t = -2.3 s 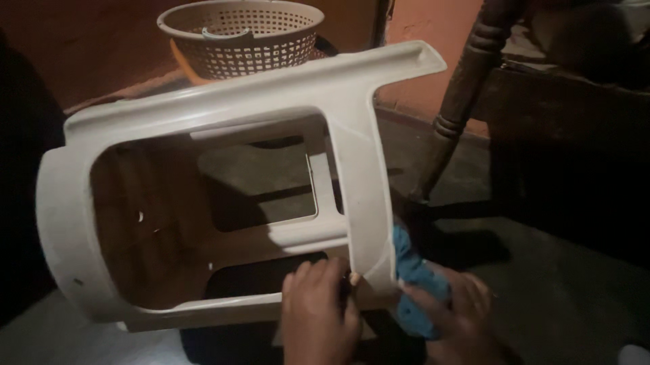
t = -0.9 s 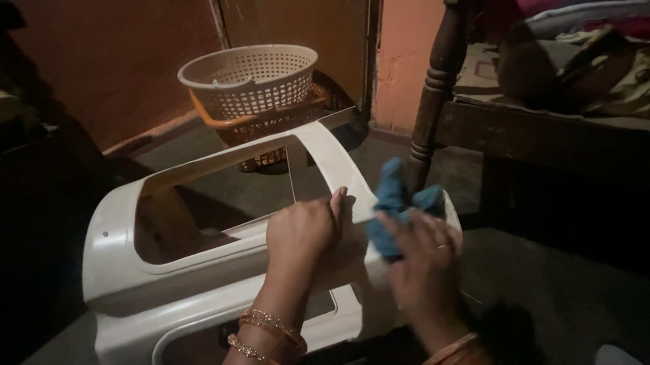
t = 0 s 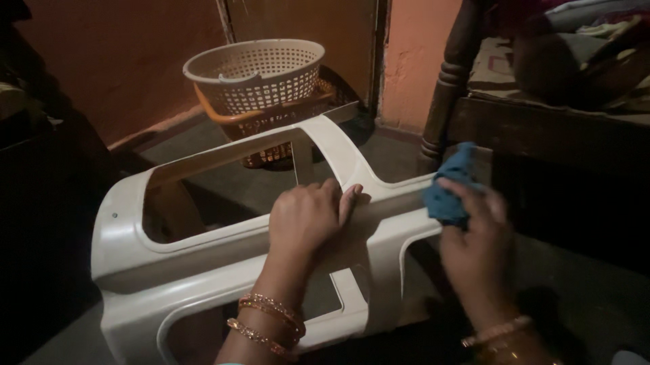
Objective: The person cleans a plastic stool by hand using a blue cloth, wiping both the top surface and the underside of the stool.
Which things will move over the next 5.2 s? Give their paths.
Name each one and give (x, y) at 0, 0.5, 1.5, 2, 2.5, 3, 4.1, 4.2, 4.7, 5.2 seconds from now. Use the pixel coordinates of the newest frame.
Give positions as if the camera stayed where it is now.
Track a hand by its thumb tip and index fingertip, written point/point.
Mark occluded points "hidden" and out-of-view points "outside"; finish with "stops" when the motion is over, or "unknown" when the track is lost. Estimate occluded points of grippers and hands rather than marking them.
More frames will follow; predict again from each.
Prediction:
white plastic stool: (259, 243) (255, 241) (258, 237) (262, 242) (269, 236) (229, 167) (302, 182) (303, 186) (327, 197) (305, 180)
blue cloth: (449, 191) (408, 223) (397, 271) (390, 249) (412, 257) hidden (436, 294) (449, 278) (452, 11) (347, 111)
left hand: (355, 187)/(328, 200) (348, 180)/(322, 188) (338, 182)/(322, 183) (287, 284)/(286, 288) (234, 233)/(248, 233) (339, 176)/(326, 170) (366, 239)/(363, 248) (366, 239)/(362, 248) (372, 123)/(350, 128) (301, 95)/(283, 107)
right hand: (446, 219)/(441, 177) (395, 281)/(392, 238) (381, 283)/(407, 256) (380, 261)/(403, 230) (403, 272)/(430, 237) (420, 274)/(437, 268) (458, 267)/(453, 276) (466, 262)/(462, 275) (441, 42)/outside (371, 129)/(336, 90)

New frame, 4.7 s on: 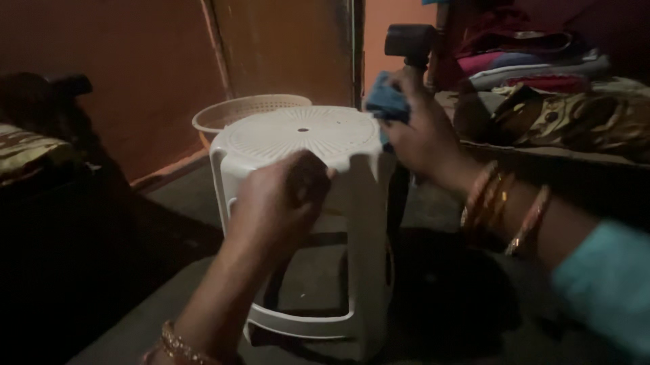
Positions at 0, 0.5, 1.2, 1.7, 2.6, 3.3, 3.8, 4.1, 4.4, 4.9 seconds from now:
white plastic stool: (310, 223) (296, 216) (300, 218) (300, 217) (303, 216) (305, 214) (303, 215) (304, 212) (299, 212) (295, 216)
blue cloth: (386, 102) (324, 164) (276, 182) (280, 158) (301, 149) (253, 167) (267, 171) (301, 151) (305, 160) (301, 163)
left hand: (335, 176)/(323, 178) (291, 153)/(277, 162) (251, 117)/(262, 137) (241, 117)/(244, 128) (286, 144)/(273, 152) (219, 115)/(231, 136) (249, 153)/(220, 150) (246, 151)/(220, 150) (230, 150)/(219, 151) (209, 161)/(204, 159)
right hand: (382, 120)/(389, 93) (342, 176)/(316, 150) (287, 187)/(269, 164) (288, 164)/(280, 151) (313, 149)/(288, 145) (276, 175)/(267, 165) (278, 176)/(265, 164) (307, 157)/(299, 150) (315, 167)/(299, 155) (312, 173)/(289, 164)

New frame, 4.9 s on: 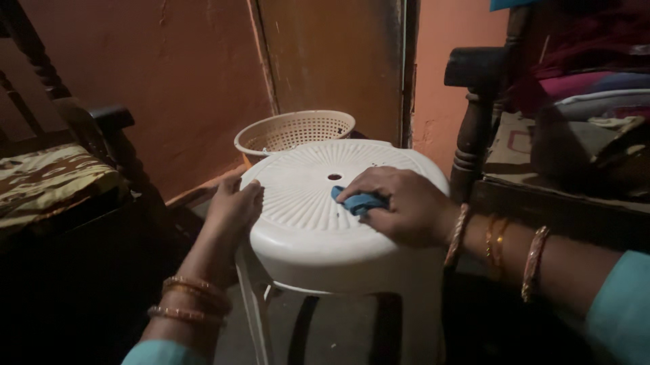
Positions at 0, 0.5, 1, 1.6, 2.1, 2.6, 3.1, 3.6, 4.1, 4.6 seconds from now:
white plastic stool: (343, 248) (347, 254) (344, 252) (343, 252) (345, 252) (337, 255) (316, 259) (332, 263) (327, 262) (325, 264)
blue cloth: (357, 202) (326, 237) (347, 256) (350, 230) (381, 233) (382, 224) (389, 190) (327, 230) (361, 175) (331, 185)
left hand: (256, 183)/(251, 179) (268, 189)/(271, 177) (260, 193)/(273, 183) (257, 191)/(271, 182) (257, 192)/(273, 186) (240, 194)/(220, 190) (233, 215)/(211, 215) (271, 213)/(272, 198) (267, 221)/(277, 209) (264, 224)/(276, 211)
right hand: (370, 216)/(343, 201) (359, 245)/(308, 235) (351, 267)/(308, 249) (278, 289)/(273, 286) (284, 280)/(265, 261) (378, 229)/(356, 212) (385, 198)/(373, 187) (337, 242)/(312, 222) (355, 187)/(350, 175) (331, 191)/(322, 184)

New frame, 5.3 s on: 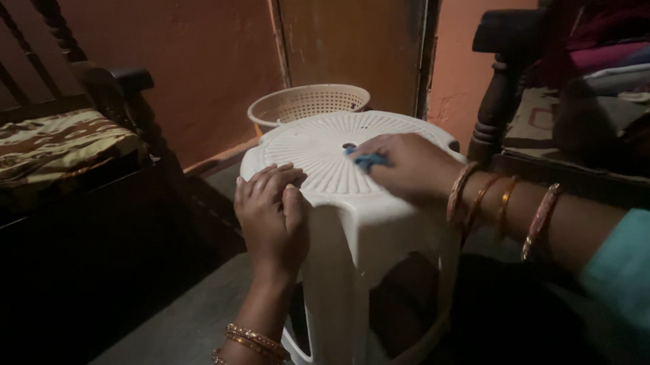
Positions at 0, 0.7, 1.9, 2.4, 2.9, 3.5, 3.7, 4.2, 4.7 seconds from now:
white plastic stool: (353, 225) (357, 224) (388, 230) (386, 228) (380, 230) (382, 229) stops
blue cloth: (367, 159) (361, 195) (359, 174) (352, 176) (371, 146) (333, 145) (380, 133) (316, 161) (323, 155)
left hand: (291, 189)/(301, 179) (268, 165)/(283, 170) (304, 220)/(282, 226) (301, 177)/(268, 169) (296, 181)/(265, 165) (292, 181)/(266, 161) (295, 183)/(265, 163) (290, 184)/(265, 164) (293, 184)/(283, 160)
right hand: (376, 172)/(363, 165) (372, 204)/(346, 185) (372, 186)/(342, 175) (352, 189)/(338, 173) (368, 159)/(366, 149) (337, 155)/(322, 141) (384, 144)/(375, 131) (324, 168)/(312, 158) (341, 160)/(333, 150)

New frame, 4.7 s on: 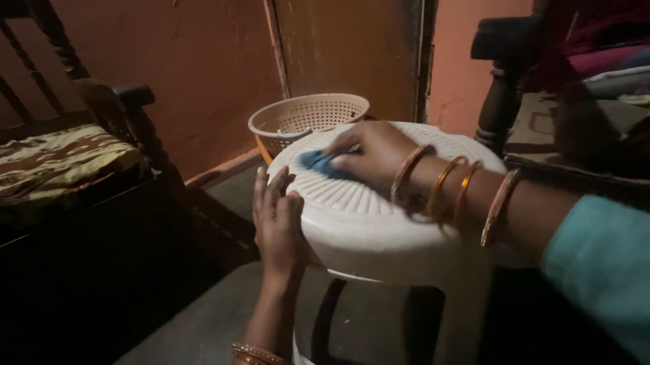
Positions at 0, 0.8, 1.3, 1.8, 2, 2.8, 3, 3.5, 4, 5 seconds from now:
blue cloth: (321, 163) (326, 131) (339, 123) (336, 143) (339, 139) (349, 162) (358, 147) (364, 151) (373, 151) hidden
left hand: (289, 194)/(280, 169) (298, 198)/(296, 175) (295, 198)/(294, 177) (303, 159)/(287, 157) (327, 142)/(303, 151) (331, 136)/(311, 156) (333, 137)/(311, 157) (334, 137)/(314, 155) (334, 138)/(315, 154) (319, 124)/(308, 139)
right hand: (339, 168)/(331, 157) (351, 149)/(329, 140) (360, 141)/(343, 137) (361, 165)/(348, 165) (353, 161)/(334, 156) (385, 180)/(357, 172) (395, 162)/(357, 155) (405, 164)/(370, 163) (403, 159)/(370, 153) (338, 176)/(330, 169)

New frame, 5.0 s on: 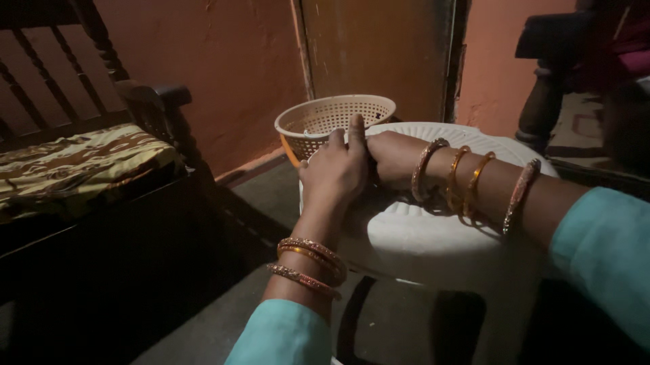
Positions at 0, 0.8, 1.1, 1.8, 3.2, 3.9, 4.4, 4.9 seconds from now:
blue cloth: hidden (363, 130) (402, 117) (445, 122) (390, 197) (371, 186) (425, 203) (409, 204)
left hand: (355, 121)/(341, 137) (371, 161)/(358, 145) (380, 160)/(373, 164) (398, 150)/(378, 160) (363, 106)/(381, 139) (348, 104)/(381, 130) (354, 106)/(381, 133) (390, 130)/(381, 141)
right hand: (371, 174)/(362, 167) (399, 148)/(374, 142) (422, 138)/(403, 130) (471, 155)/(455, 152) (425, 207)/(381, 187) (387, 196)/(364, 190) (457, 201)/(414, 196) (442, 208)/(402, 193)

